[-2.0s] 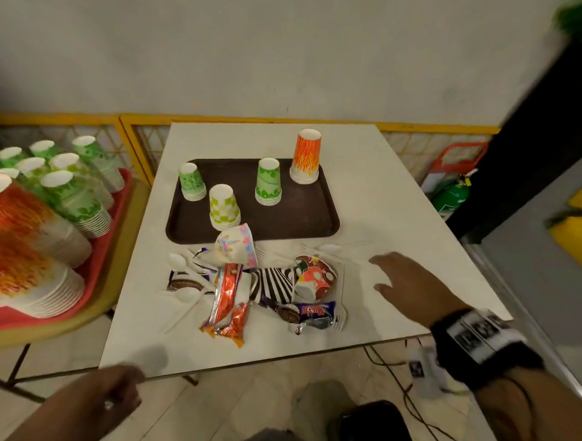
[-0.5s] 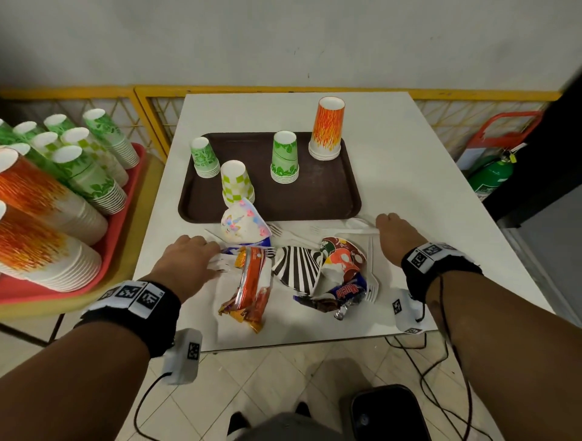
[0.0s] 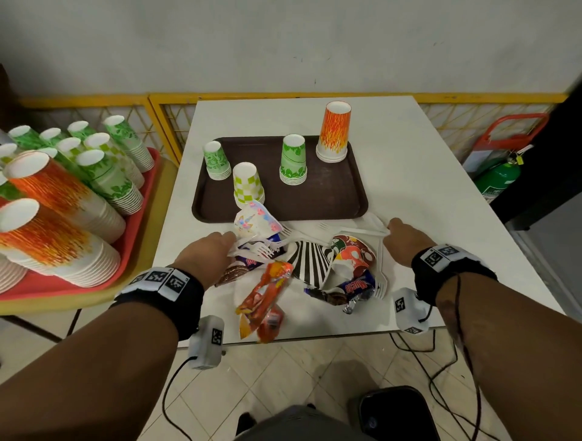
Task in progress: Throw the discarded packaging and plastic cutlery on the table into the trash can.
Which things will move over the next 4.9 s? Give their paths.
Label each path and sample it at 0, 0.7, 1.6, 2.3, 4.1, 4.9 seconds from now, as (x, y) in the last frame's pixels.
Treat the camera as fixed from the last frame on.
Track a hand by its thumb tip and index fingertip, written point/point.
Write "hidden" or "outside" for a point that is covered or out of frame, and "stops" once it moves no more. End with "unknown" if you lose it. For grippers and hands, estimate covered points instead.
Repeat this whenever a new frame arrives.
bunch of white plastic spoons: (244, 246) (235, 232) (282, 169) (562, 420) hidden hidden
bunch of white plastic cutlery: (375, 227) (384, 228) (431, 242) outside hidden hidden
orange snack wrapper: (264, 300) (264, 300) (264, 300) hidden hidden (287, 312)
crumpled blue chocolate wrapper: (346, 291) (346, 291) (346, 291) (346, 291) (346, 291) (354, 282)
left hand: (235, 257)/(231, 241) (224, 246)/(217, 238) (291, 201)/(275, 213) (537, 440)/(533, 438) (374, 281)/(377, 272) (303, 322)/(274, 280)
right hand: (390, 235)/(393, 234) (371, 248)/(385, 256) (433, 229)/(425, 229) outside (415, 301)/(416, 285) (359, 273)/(364, 248)

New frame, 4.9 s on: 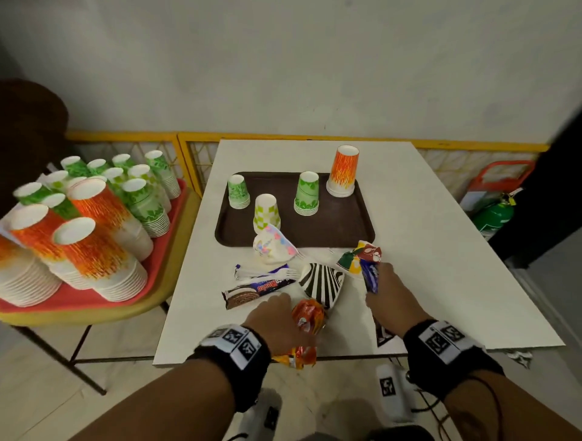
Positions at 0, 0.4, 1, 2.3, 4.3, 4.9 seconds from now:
orange snack wrapper: (306, 327) (298, 319) (278, 293) (308, 300) outside hidden
blue chocolate bar wrapper: (256, 289) (256, 289) (276, 270) (314, 286) hidden hidden
crumpled blue chocolate wrapper: (374, 291) (323, 270) (333, 281) (439, 329) hidden hidden
flattened zebra-striped cup: (322, 282) (314, 284) (325, 292) (418, 317) hidden hidden
white plastic fork: (271, 275) (271, 275) (285, 275) hidden hidden hidden
left hand: (319, 340)/(289, 302) (296, 322)/(288, 315) (274, 291)/(269, 291) (315, 302)/(310, 295) outside unknown
right hand: (370, 296)/(374, 274) (314, 297)/(323, 243) (320, 303)/(341, 270) (408, 310)/(413, 324) outside unknown

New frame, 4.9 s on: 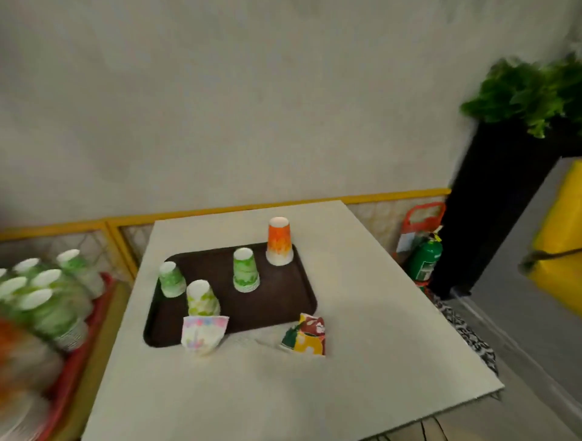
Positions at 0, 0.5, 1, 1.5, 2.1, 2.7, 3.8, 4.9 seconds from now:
flattened pastel unicorn cup: (204, 333) (204, 333) (204, 333) (208, 328) (215, 348) (213, 340) (274, 361) outside
flattened red, yellow and green cup: (306, 336) (306, 336) (311, 345) (316, 355) (297, 346) (300, 349) (296, 348) outside
translucent plastic forks: (262, 342) (262, 342) (262, 342) (262, 342) (262, 342) (262, 342) (279, 354) hidden

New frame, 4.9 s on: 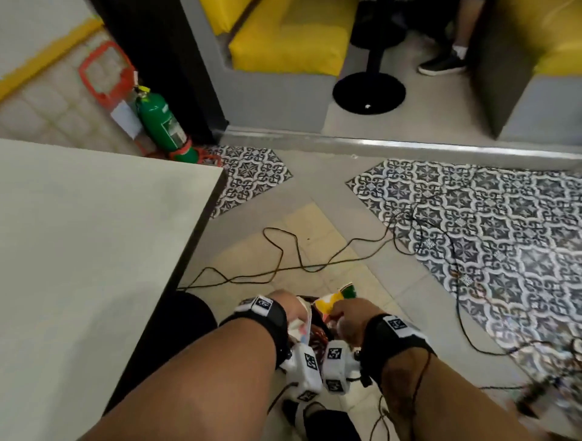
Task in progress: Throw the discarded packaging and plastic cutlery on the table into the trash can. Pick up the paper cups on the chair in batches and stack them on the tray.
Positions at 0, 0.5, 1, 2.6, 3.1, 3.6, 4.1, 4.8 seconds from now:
flattened red, yellow and green cup: (333, 301) (326, 333) hidden hidden hidden hidden hidden hidden
right hand: (335, 312)/(328, 307) (324, 322)/(329, 333) unknown

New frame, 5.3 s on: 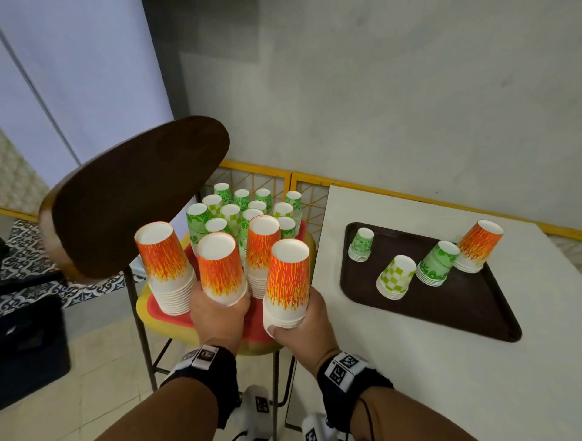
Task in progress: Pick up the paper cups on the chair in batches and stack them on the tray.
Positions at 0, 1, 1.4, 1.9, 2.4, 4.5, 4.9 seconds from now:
stack of orange flame cups: (287, 285) (537, 172) (531, 199) (481, 232) (482, 242) stops
stack of orange flame cups: (222, 271) (371, 196) (424, 186) (428, 181) hidden hidden hidden
left hand: (251, 288)/(225, 279) (425, 221)/(420, 200) (497, 216)/(466, 191) (508, 204)/(491, 176) unknown
right hand: (264, 329)/(295, 287) (499, 213)/(539, 187) (501, 225)/(534, 208) (465, 259)/(483, 244) unknown

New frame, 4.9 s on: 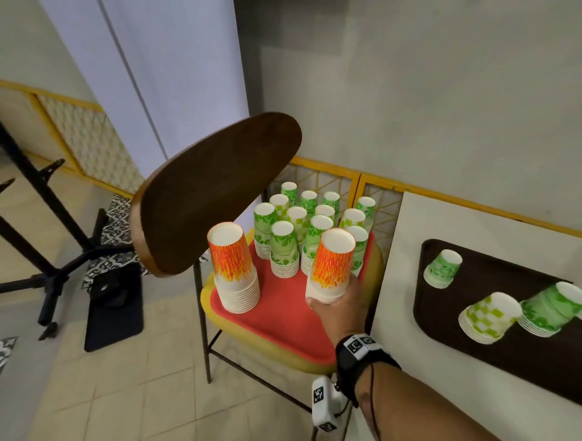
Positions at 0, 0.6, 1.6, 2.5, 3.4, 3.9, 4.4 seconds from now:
stack of orange flame cups: (331, 267) (331, 268) (345, 269) outside outside outside outside
stack of orange flame cups: (234, 267) (235, 265) (265, 257) (523, 183) (514, 205) (552, 185) hidden
right hand: (303, 301)/(339, 275) (303, 299)/(340, 275) (322, 306)/(353, 277) outside outside outside unknown

